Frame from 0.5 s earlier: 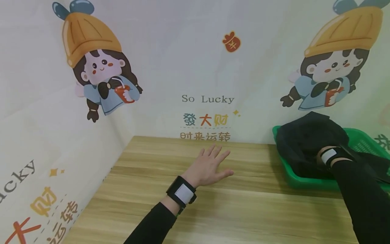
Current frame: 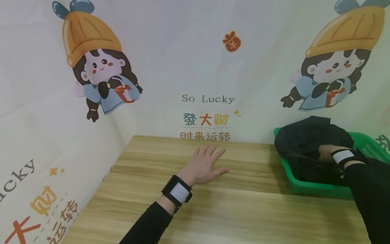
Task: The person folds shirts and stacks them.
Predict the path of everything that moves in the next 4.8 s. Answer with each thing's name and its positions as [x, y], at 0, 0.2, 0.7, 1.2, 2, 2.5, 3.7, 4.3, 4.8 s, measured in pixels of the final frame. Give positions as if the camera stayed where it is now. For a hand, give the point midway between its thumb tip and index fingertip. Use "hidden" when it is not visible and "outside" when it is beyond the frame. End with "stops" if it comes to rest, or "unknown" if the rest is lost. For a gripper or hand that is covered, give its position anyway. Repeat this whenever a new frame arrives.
black long-sleeved shirt: hidden hidden [317, 138] [242, 125] [233, 180] [234, 181] [187, 137] [196, 153] [205, 175]

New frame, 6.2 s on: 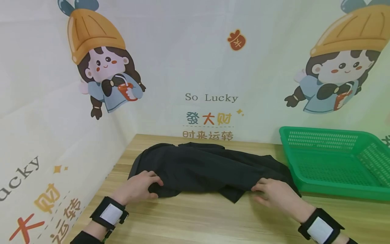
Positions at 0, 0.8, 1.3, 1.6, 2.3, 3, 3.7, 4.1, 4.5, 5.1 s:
black long-sleeved shirt: [208, 171] [206, 165] [208, 174] [206, 188] [206, 182] [205, 178] [206, 181] [207, 187] [208, 185] [208, 182]
left hand: [158, 186] [157, 164] [146, 153] [157, 164] [177, 175] [168, 167] [169, 206] [161, 204] [153, 194] [152, 171]
right hand: [244, 188] [244, 168] [254, 148] [247, 167] [229, 184] [245, 204] [256, 213] [262, 217] [266, 195] [258, 176]

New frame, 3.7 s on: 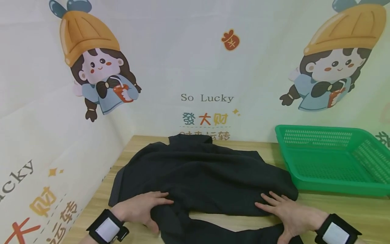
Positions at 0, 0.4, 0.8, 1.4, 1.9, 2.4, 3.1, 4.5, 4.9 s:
left hand: [166, 208] [158, 206] [149, 195] [149, 173] [148, 177] [152, 185] [149, 188] [138, 182] [136, 188]
right hand: [253, 213] [259, 216] [262, 194] [255, 175] [254, 179] [237, 212] [241, 230] [252, 177] [253, 194]

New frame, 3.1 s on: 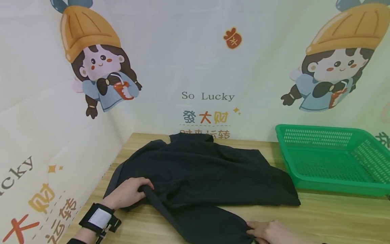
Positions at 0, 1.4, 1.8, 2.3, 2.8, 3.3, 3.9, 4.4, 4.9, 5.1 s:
black long-sleeved shirt: [204, 182] [203, 176] [203, 177] [203, 178] [204, 188] [204, 194] stops
left hand: [149, 185] [138, 180] [136, 186] [166, 171] [164, 189] [162, 165] [149, 169] [153, 149] [168, 151] [168, 151]
right hand: [241, 228] [252, 176] [253, 193] [234, 184] [237, 208] [235, 172] [238, 177] [240, 164] [243, 159] [245, 160]

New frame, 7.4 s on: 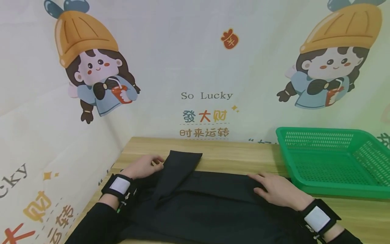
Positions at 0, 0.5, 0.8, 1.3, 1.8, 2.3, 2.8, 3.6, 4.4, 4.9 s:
left hand: [161, 161] [175, 152] [179, 155] [179, 147] [194, 134] [226, 166] [229, 191] [164, 177] stops
right hand: [243, 178] [231, 177] [230, 179] [230, 177] [234, 175] [246, 169] [239, 178] [203, 196] [239, 165] [273, 159]

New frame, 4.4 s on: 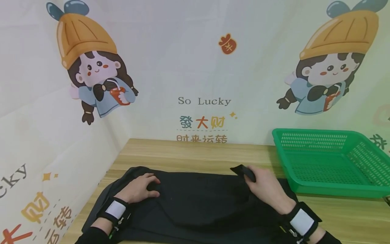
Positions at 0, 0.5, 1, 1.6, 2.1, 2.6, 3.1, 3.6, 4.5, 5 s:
black long-sleeved shirt: [199, 207] [199, 206] [200, 207] [199, 207] [198, 211] [197, 206] [198, 192] [204, 189] [211, 184] [216, 183]
left hand: [158, 184] [157, 183] [156, 183] [156, 187] [164, 206] [168, 196] [177, 174] [179, 170] [202, 172] [214, 169]
right hand: [236, 170] [271, 164] [271, 188] [267, 194] [228, 191] [225, 200] [220, 201] [232, 192] [219, 198] [209, 193]

